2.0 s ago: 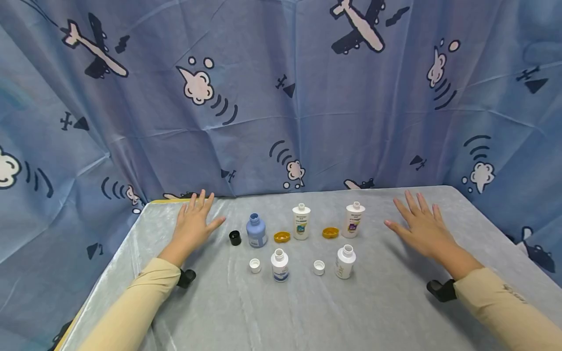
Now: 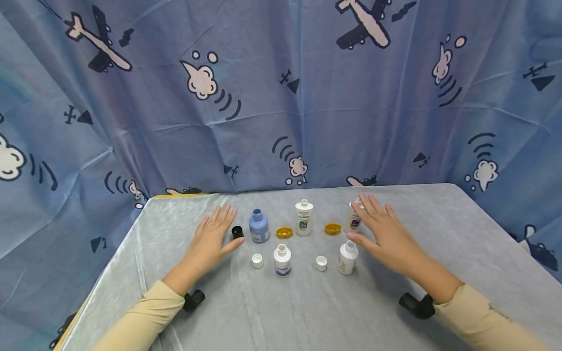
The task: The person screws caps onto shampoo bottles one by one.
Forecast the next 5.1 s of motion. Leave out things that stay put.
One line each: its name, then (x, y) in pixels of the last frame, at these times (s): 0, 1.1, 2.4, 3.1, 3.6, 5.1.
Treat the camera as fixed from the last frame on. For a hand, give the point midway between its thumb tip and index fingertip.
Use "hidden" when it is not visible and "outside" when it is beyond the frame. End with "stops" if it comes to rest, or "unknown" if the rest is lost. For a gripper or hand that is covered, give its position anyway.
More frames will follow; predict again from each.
white shampoo bottle with blue label: (283, 260) (283, 260) (283, 260) (283, 260) (283, 260) (292, 252)
small white bottle cap: (257, 260) (257, 260) (257, 260) (257, 260) (257, 260) (267, 235)
right hand: (357, 219) (330, 233) (297, 254) (294, 253) (291, 254) (298, 246)

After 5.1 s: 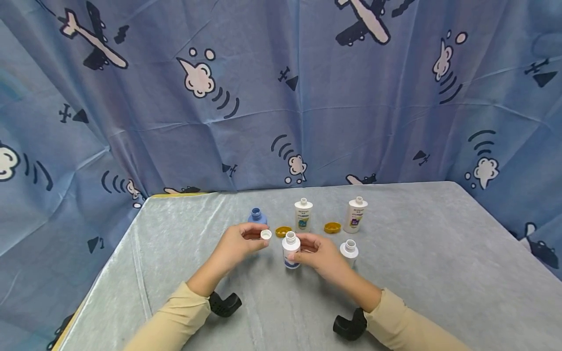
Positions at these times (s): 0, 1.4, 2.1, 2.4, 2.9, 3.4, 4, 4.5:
white shampoo bottle with blue label: (292, 252) (302, 236) (300, 237) stops
small white bottle cap: (266, 235) (277, 219) (276, 218) (276, 220) (279, 219) (281, 222) (283, 226) (283, 226)
left hand: (279, 235) (287, 220) (288, 217) (287, 218) (288, 218) (291, 219) (294, 222) (295, 223)
right hand: (298, 245) (307, 229) (305, 233) (304, 236) stops

